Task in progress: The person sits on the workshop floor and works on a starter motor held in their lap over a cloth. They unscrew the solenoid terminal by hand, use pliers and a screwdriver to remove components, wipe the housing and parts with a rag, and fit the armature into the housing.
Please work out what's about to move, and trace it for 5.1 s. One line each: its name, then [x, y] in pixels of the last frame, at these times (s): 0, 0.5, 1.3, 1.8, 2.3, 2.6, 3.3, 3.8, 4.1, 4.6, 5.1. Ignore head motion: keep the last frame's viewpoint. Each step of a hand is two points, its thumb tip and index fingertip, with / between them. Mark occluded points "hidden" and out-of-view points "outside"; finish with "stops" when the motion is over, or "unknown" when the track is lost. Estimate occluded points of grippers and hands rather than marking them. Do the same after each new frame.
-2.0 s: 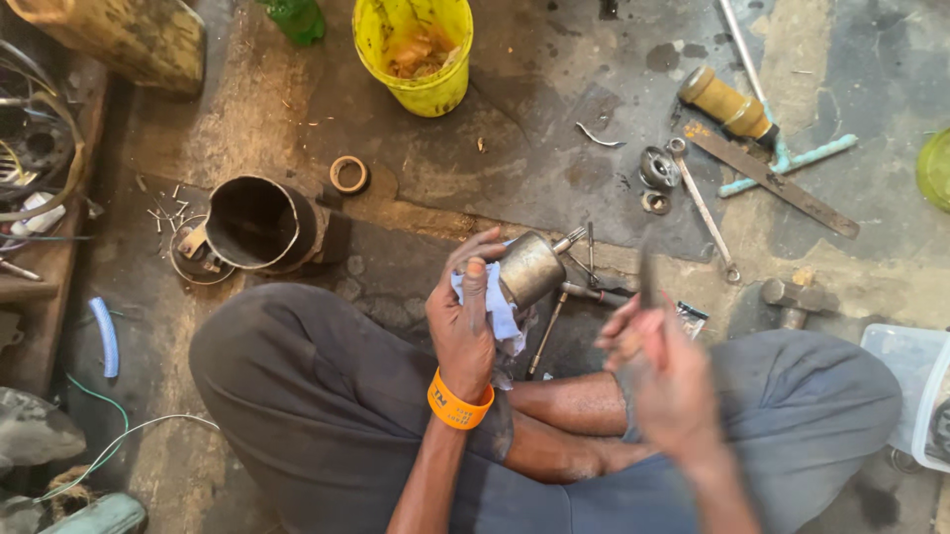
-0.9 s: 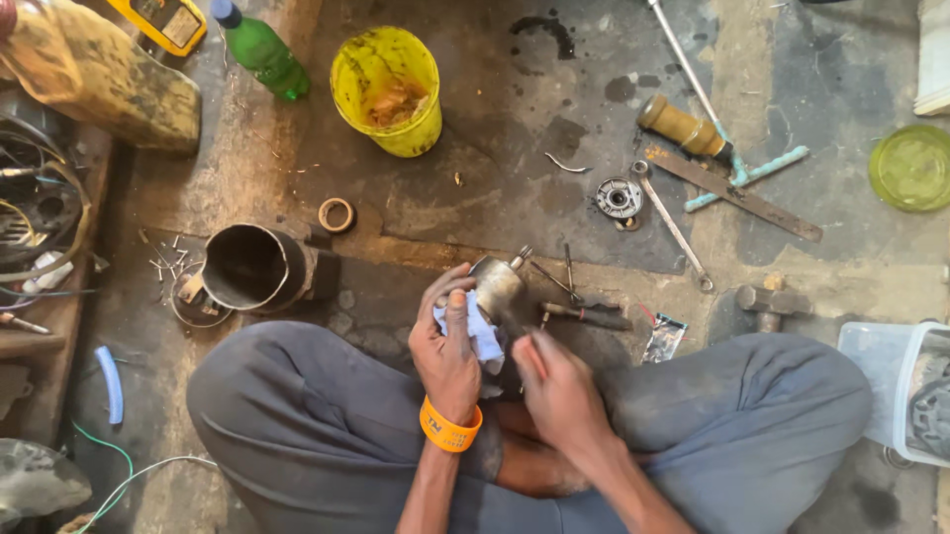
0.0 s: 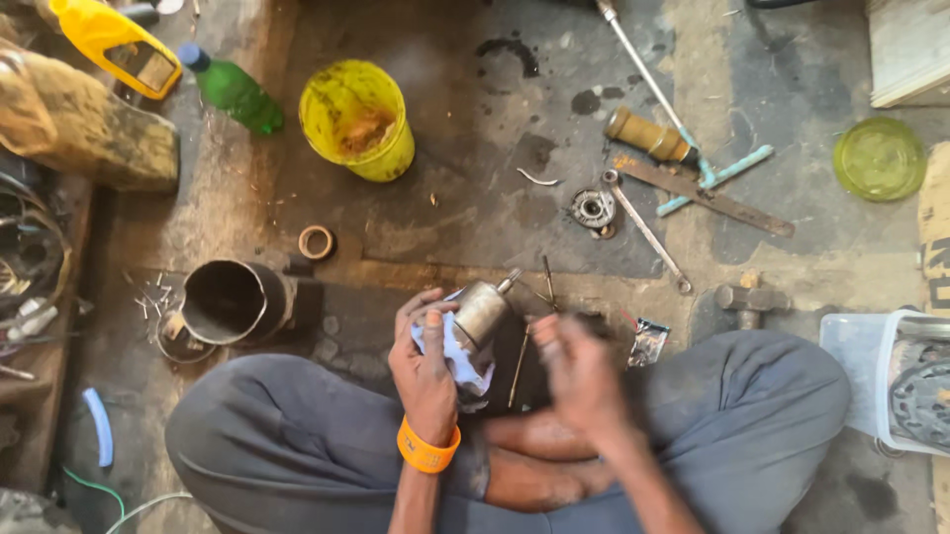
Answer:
red-handled pliers: [543, 317] [564, 275] stops
cylindrical motor housing: [479, 311] [545, 367] [503, 391] [495, 366] [505, 346] [504, 333] [516, 347] [531, 375] [534, 384] [544, 386] [553, 388]
armature with splined shaft: [508, 282] [516, 320] [532, 392] [510, 361] [527, 333] [528, 316] [544, 331] [561, 366] [561, 376] [573, 380] [585, 381]
motor end cap with brush holder: hidden hidden [452, 381] hidden hidden hidden hidden [487, 388] [488, 393] stops
blue and lilac rag: [463, 359] [494, 390] [493, 435] [517, 418] [526, 385] [527, 366] [531, 405] [527, 439] [529, 447] stops
left hand: [436, 312]/[457, 309] [504, 349]/[519, 356] [433, 327]/[470, 355] [432, 317]/[466, 333] [445, 308]/[479, 316] [439, 303]/[477, 306] [447, 317]/[483, 324] [461, 332]/[501, 342] [463, 336]/[502, 350] [465, 336]/[506, 352] [470, 339]/[513, 354]
right hand: [548, 334]/[542, 333] [569, 364]/[556, 304] [597, 286]/[574, 293] [570, 321]/[557, 313] [587, 329]/[562, 299] [587, 321]/[568, 292] [593, 347]/[593, 309] [567, 418]/[577, 370] [564, 428]/[583, 385] [578, 430]/[601, 378] [578, 438]/[603, 324]

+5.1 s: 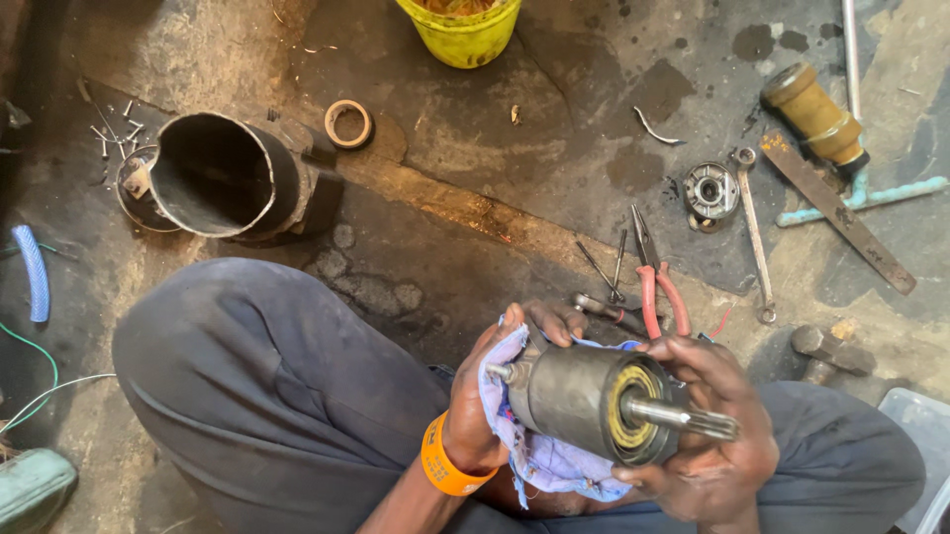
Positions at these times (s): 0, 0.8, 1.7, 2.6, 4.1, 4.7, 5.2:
cylindrical motor housing: [597, 402] [586, 363] [550, 317] [597, 327] [667, 345] [650, 253] [627, 222]
armature with splined shaft: [638, 408] [627, 346] [574, 284] hidden [535, 236] [604, 201] [627, 205]
motor end cap with brush holder: [524, 383] hidden hidden hidden [498, 178] [547, 171] [576, 179]
blue and lilac rag: [546, 457] [544, 412] [539, 347] [580, 271] [485, 253] [548, 245] [574, 260]
left hand: [511, 311]/[558, 345] [507, 287]/[547, 305] [487, 246]/[523, 239] [612, 304]/[588, 250] [504, 170]/[501, 176] [554, 136]/[549, 161] [573, 133]/[579, 161]
right hand: [611, 469]/[678, 345] [562, 396]/[614, 297] unknown

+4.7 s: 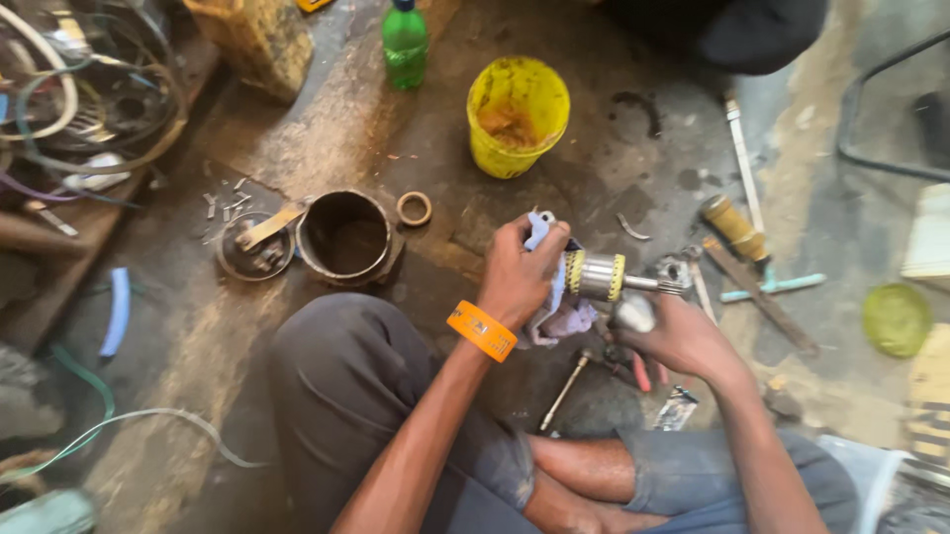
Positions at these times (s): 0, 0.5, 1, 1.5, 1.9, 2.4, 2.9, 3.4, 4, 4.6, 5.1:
cylindrical motor housing: [634, 316] [619, 288] [601, 256] stops
armature with splined shaft: [598, 276] [618, 277] [619, 310] [605, 353] [627, 389] [645, 410] [654, 374] [678, 395] [728, 453] [725, 448] [682, 433]
motor end cap with brush holder: [555, 252] [579, 258] [584, 290] [594, 326] [609, 338] [628, 357] [611, 367] [615, 384] [656, 422] [653, 423] [624, 428]
blue and lilac rag: [555, 309] [579, 319] [588, 362] [603, 410] [584, 399] [592, 395] [604, 438] [614, 465] [646, 506] [643, 513] [613, 532]
left hand: [563, 227]/[555, 246] [579, 225]/[579, 246] [583, 245]/[607, 269] [595, 273]/[627, 313] [605, 312]/[629, 327] [640, 347]/[638, 354] [613, 286]/[652, 338] [602, 329]/[656, 343] [623, 384]/[696, 367] [641, 387]/[694, 373] [610, 368]/[649, 388]
right hand: [613, 339]/[626, 302] [593, 258]/[606, 237] [666, 383]/[678, 344] [744, 447]/[797, 440] [774, 414]/[798, 415] [780, 406]/[716, 387] [782, 437]/[697, 360] [664, 437]/[692, 361] [715, 513]/[748, 421] [718, 507]/[753, 416] [699, 486]/[724, 403]

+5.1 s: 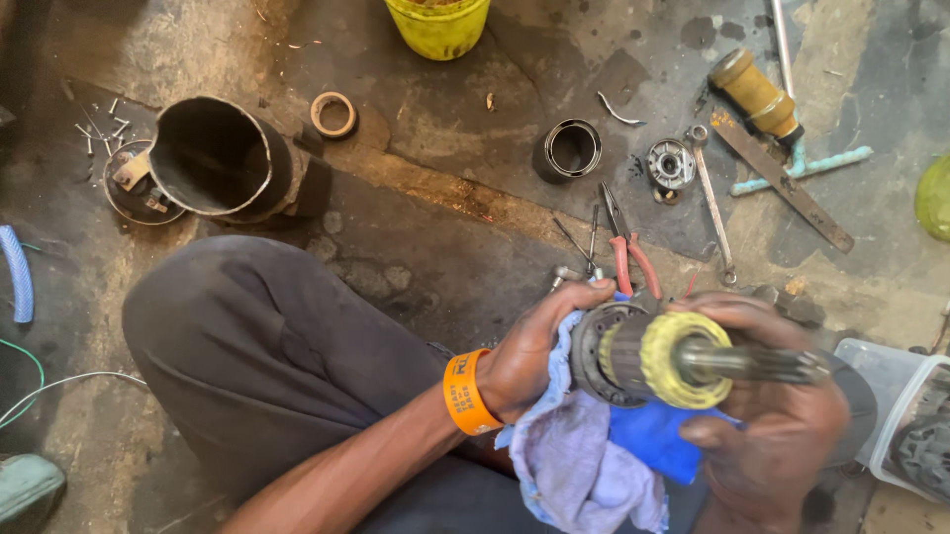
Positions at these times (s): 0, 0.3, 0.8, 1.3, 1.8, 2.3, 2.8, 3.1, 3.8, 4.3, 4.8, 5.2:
armature with splined shaft: [668, 357] [641, 388] [656, 396] [703, 423] [700, 398] [704, 399] [723, 399] [702, 380] [704, 384] [705, 377] [709, 384] [685, 346]
motor end cap with brush holder: [607, 352] [595, 361] [602, 356] [631, 344] [633, 330] [636, 337] [644, 345] [635, 354] [636, 356] [640, 354] [643, 363] [624, 344]
blue and lilac rag: [591, 460] [566, 463] [572, 458] [595, 433] [601, 435] [604, 439] [615, 424] [608, 415] [608, 419] [620, 417] [614, 423] [609, 398]
left hand: [591, 286]/[637, 305] [589, 298]/[637, 320] [591, 287]/[639, 313] [632, 342]/[662, 341] [652, 316]/[673, 330] [655, 320]/[685, 343] [672, 372]/[691, 323] [657, 309]/[693, 323] [654, 320]/[688, 328] [661, 316]/[679, 341] [651, 325]/[681, 344] [631, 291]/[663, 300]
right hand: [676, 425]/[718, 324] [666, 434]/[719, 344] [675, 428]/[722, 354] [652, 484]/[725, 375] [689, 395]/[719, 385] [697, 395]/[721, 390] [708, 392]/[730, 388] [688, 369]/[708, 364] [701, 385]/[717, 376] [715, 364]/[725, 359] [721, 385]/[732, 376] [704, 375]/[719, 299]

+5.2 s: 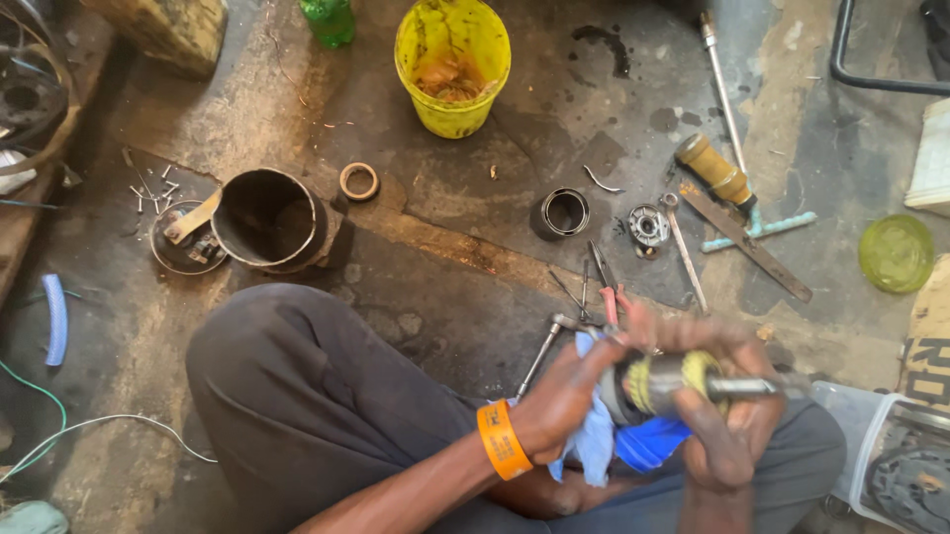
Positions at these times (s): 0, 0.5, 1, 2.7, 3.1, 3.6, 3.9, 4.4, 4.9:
armature with splined shaft: [671, 384] [519, 378] [480, 426] [589, 329] [573, 321] [563, 303] [558, 294] [567, 335] hidden
motor end cap with brush holder: [616, 386] [530, 333] [527, 391] [571, 288] [591, 267] [575, 248] [573, 251] [554, 212] [601, 259]
blue and lilac rag: [606, 438] [562, 407] [576, 440] [464, 289] [485, 237] [447, 239] [443, 239] [559, 260] [608, 326]
left hand: [620, 335]/[649, 344] [507, 290]/[571, 332] [503, 334]/[554, 395] [580, 312]/[569, 256] [615, 281]/[605, 255] [588, 252]/[561, 249] [580, 253]/[554, 251] [578, 169]/[574, 209] [601, 166]/[636, 195]
right hand: [689, 408]/[697, 341] [672, 433]/[654, 370] [586, 458]/[602, 442] [660, 332]/[695, 302] [602, 287]/[554, 279] [540, 316]/[535, 304] [533, 313]/[532, 308] [541, 357]/[552, 326] [658, 240]/[623, 227]

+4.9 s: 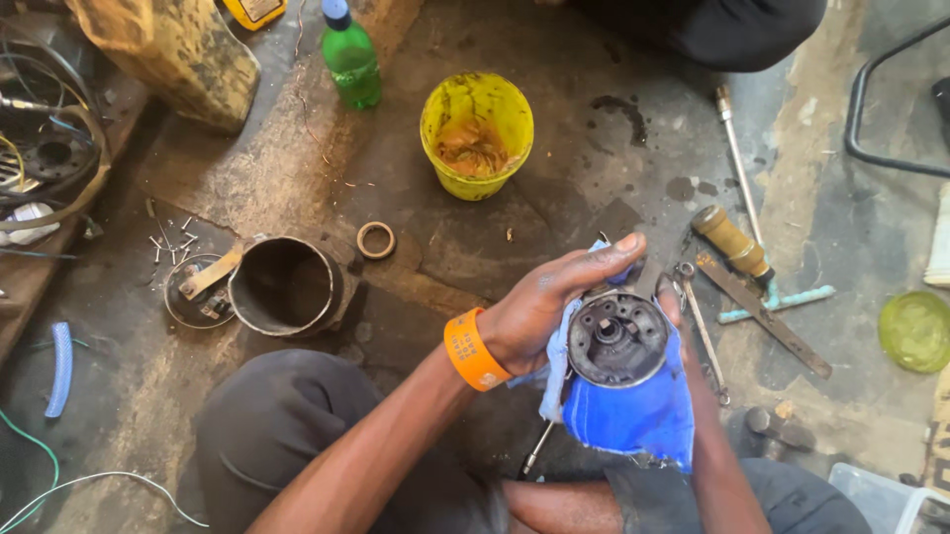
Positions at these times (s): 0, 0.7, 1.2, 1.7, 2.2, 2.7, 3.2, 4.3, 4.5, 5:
motor end cap with brush holder: [617, 338] [639, 368] [672, 371] [665, 387] [656, 381] [658, 404] [653, 402] [634, 367] [614, 359] [475, 218]
blue and lilac rag: [623, 411] [638, 450] [659, 432] [628, 444] [621, 442] [622, 456] [617, 456] [597, 414] [592, 409] [519, 322]
left hand: [620, 244]/[655, 275] [654, 256]/[692, 352] [671, 278]/[715, 300] [649, 288]/[688, 270] [640, 281]/[681, 272] [658, 302]/[698, 285] [659, 310]/[699, 284] [654, 292]/[678, 331] [618, 266]/[652, 298] [507, 218]/[495, 208]
right hand: [672, 308]/[636, 289] [674, 356]/[657, 338] [715, 381]/[723, 310] [672, 379]/[706, 317] [664, 378]/[695, 313] [661, 396]/[664, 345] [653, 382]/[669, 337] [633, 368]/[662, 291] [669, 372]/[650, 316] [525, 355]/[519, 348]

